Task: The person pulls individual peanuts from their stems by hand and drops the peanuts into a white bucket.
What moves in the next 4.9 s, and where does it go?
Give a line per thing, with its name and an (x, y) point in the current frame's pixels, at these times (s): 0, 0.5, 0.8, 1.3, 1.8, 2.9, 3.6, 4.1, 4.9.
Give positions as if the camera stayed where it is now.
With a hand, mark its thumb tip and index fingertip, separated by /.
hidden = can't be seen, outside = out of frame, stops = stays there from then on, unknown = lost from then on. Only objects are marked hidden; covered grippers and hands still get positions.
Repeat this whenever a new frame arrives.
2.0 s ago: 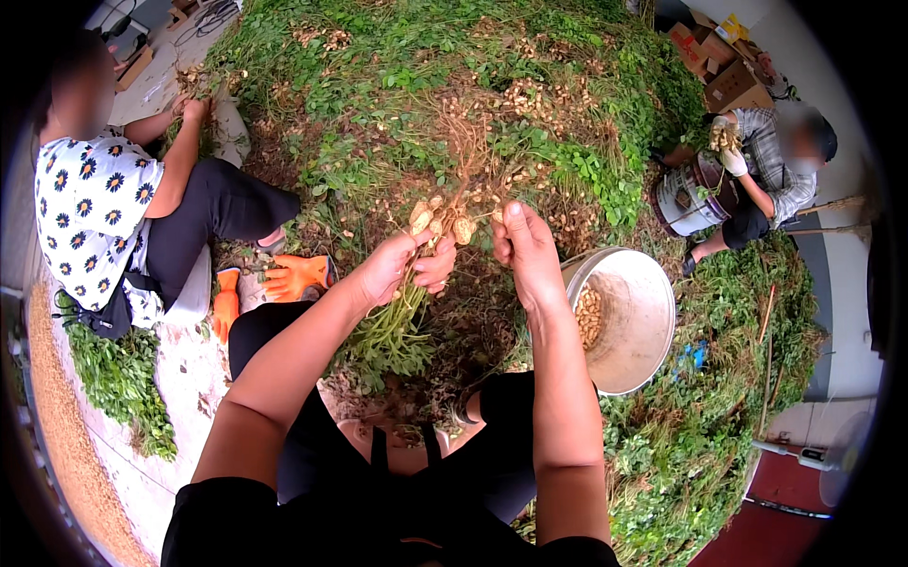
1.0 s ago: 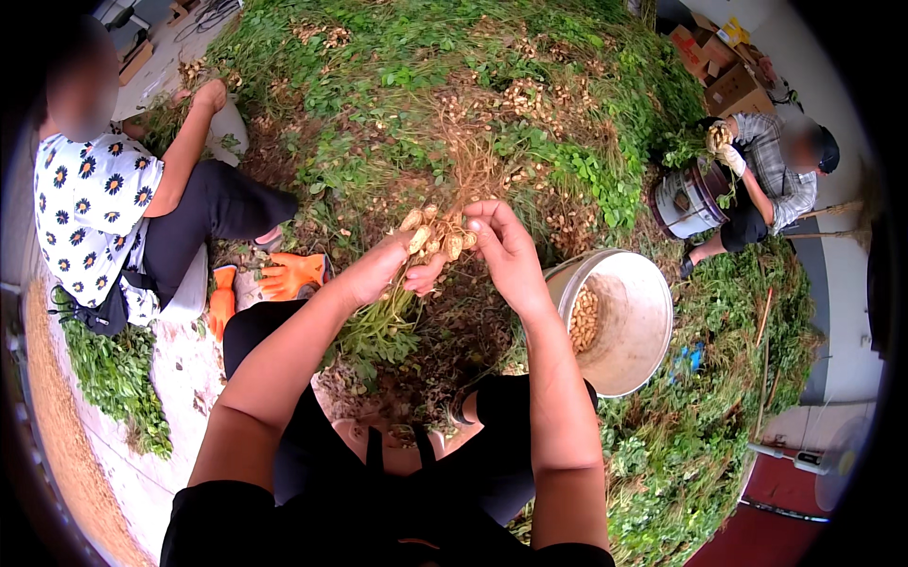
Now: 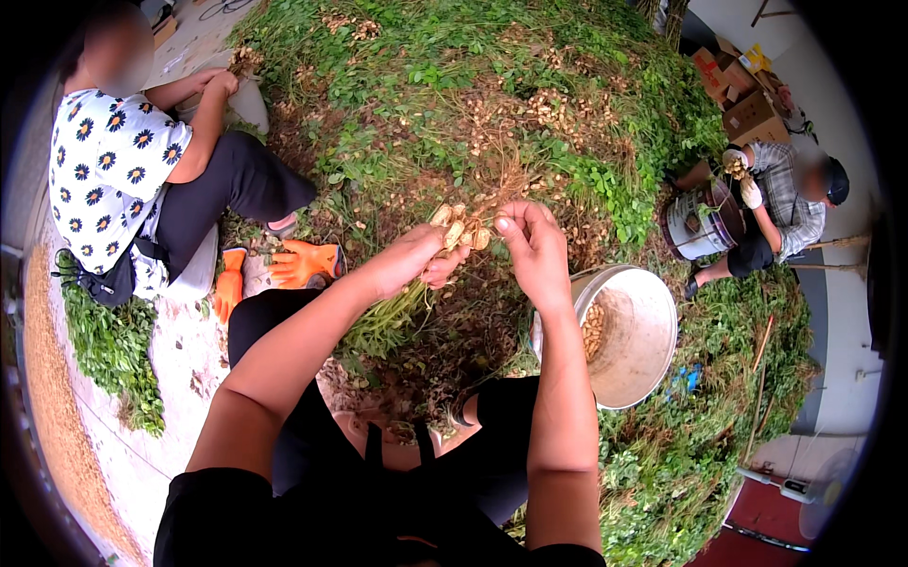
leafy peanut plant with long roots: (430, 269) (407, 248) (428, 266) (418, 270) (419, 262) (418, 254) (409, 255) (394, 244) (407, 255)
left hand: (454, 228)/(463, 256) (428, 190)/(438, 222) (443, 200)/(460, 236) (440, 206)/(453, 243) (440, 200)/(455, 235) (440, 198)/(443, 219) (441, 202)/(439, 222) (419, 182)/(424, 171) (424, 214)/(431, 178)
right hand: (498, 221)/(505, 214) (639, 276)/(641, 267) (543, 236)/(537, 212) (499, 220)/(510, 228) (487, 213)/(479, 208) (474, 213)/(474, 208) (454, 228)/(460, 229) (484, 228)/(470, 237) (457, 248)/(452, 260)

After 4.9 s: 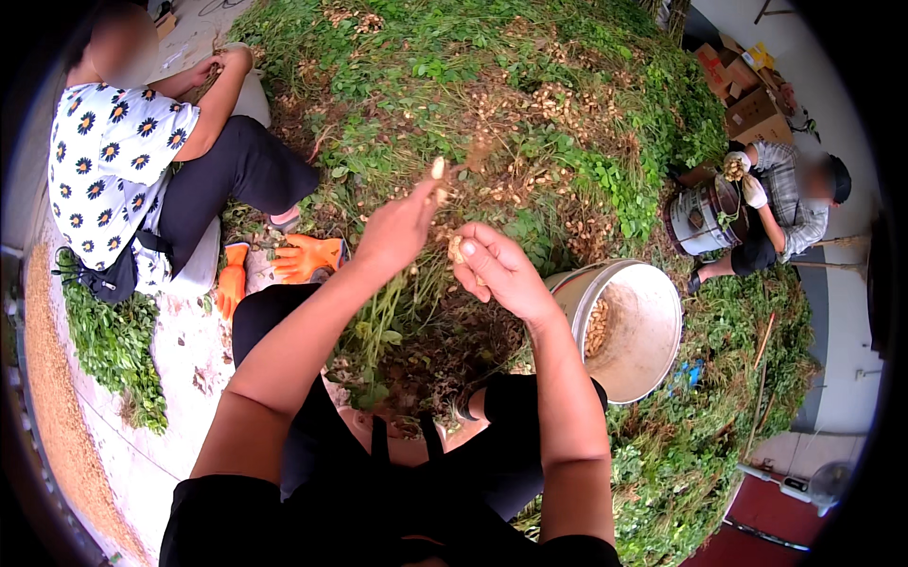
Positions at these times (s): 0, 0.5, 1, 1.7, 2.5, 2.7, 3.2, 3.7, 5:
leafy peanut plant with long roots: (411, 248) (411, 251) (429, 262) (412, 270) (417, 275) (416, 278) (408, 262) (466, 240) (718, 450)
left hand: (429, 206)/(436, 170) (448, 215)/(450, 175) (459, 225)/(455, 164) (439, 213)/(421, 162) (445, 229)/(433, 207) (452, 232)/(445, 194) (436, 185)/(413, 172) (459, 187)/(454, 172) (373, 178)/(384, 184)
right hand: (464, 240)/(459, 253) (608, 255)/(610, 246) (486, 220)/(496, 221) (469, 211)/(478, 205) (470, 227)/(463, 213) (458, 224)/(465, 222) (630, 284)/(634, 278) (460, 251)/(454, 241) (714, 444)/(716, 445)

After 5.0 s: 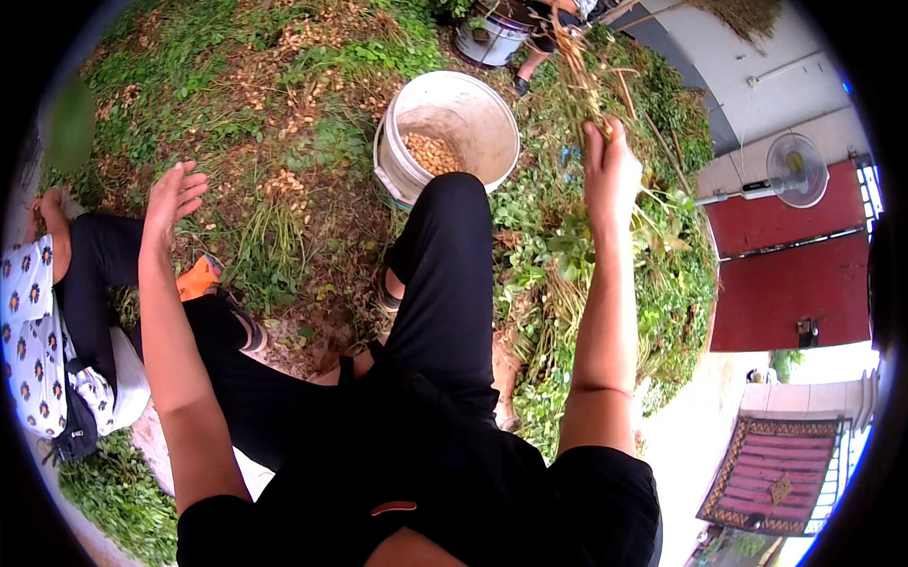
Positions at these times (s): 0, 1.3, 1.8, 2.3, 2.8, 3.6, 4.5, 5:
leafy peanut plant with dense pod cluster: (274, 227) (274, 227) (275, 228) (279, 228) (243, 175) (245, 187) (243, 182) (240, 190)
left hand: (180, 163)/(194, 165) (194, 163)/(201, 164) (201, 185)/(200, 185) (221, 181)/(218, 179) (222, 132)/(204, 151) (214, 129)/(233, 139) (234, 125)/(246, 134) (226, 129)/(237, 137)
right hand: (589, 131)/(597, 134) (428, 119)/(419, 113) (268, 238)/(273, 247) (288, 210)/(291, 217) (253, 151)/(259, 156) (246, 155)/(254, 161) (267, 146)/(275, 143) (272, 138)/(279, 139)

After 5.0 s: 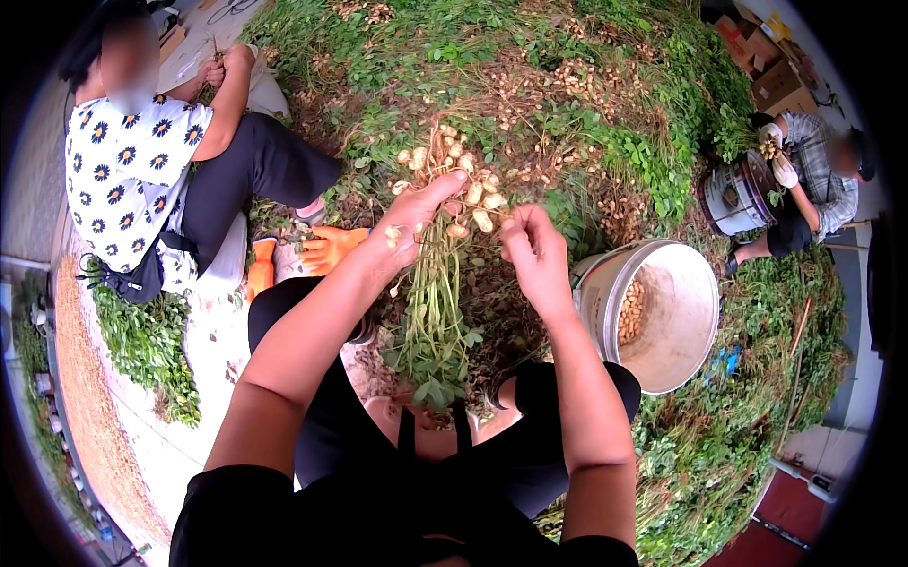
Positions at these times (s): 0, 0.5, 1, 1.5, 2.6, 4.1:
leafy peanut plant with dense pod cluster: (438, 252) (438, 246) (430, 250) (424, 245) (392, 212) (431, 245)
left hand: (461, 173)/(467, 182) (448, 163)/(457, 171) (446, 170)/(453, 182) (443, 155)/(455, 165) (407, 135)/(405, 133) (468, 156)/(472, 182)
right hand: (505, 225)/(511, 229) (478, 224)/(476, 220) (482, 228)/(492, 223) (522, 203)/(503, 200) (470, 237)/(464, 273) (534, 239)/(535, 232)

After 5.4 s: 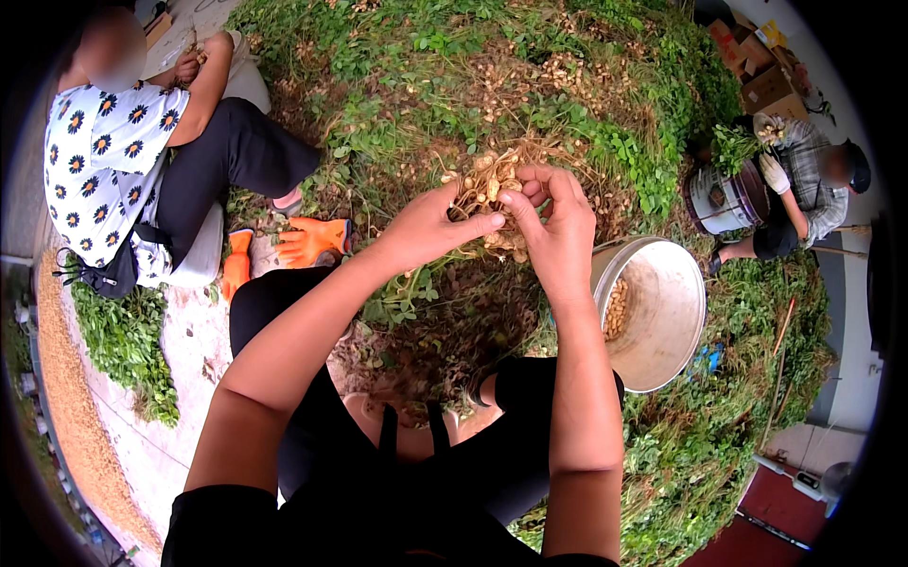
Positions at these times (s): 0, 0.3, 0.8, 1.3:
left hand: (501, 221)/(485, 195) (477, 222)/(460, 200) (473, 230)/(466, 225) (480, 204)/(468, 210)
right hand: (510, 195)/(527, 177) (526, 198)/(530, 184) (538, 181)/(515, 184) (535, 191)/(540, 181)

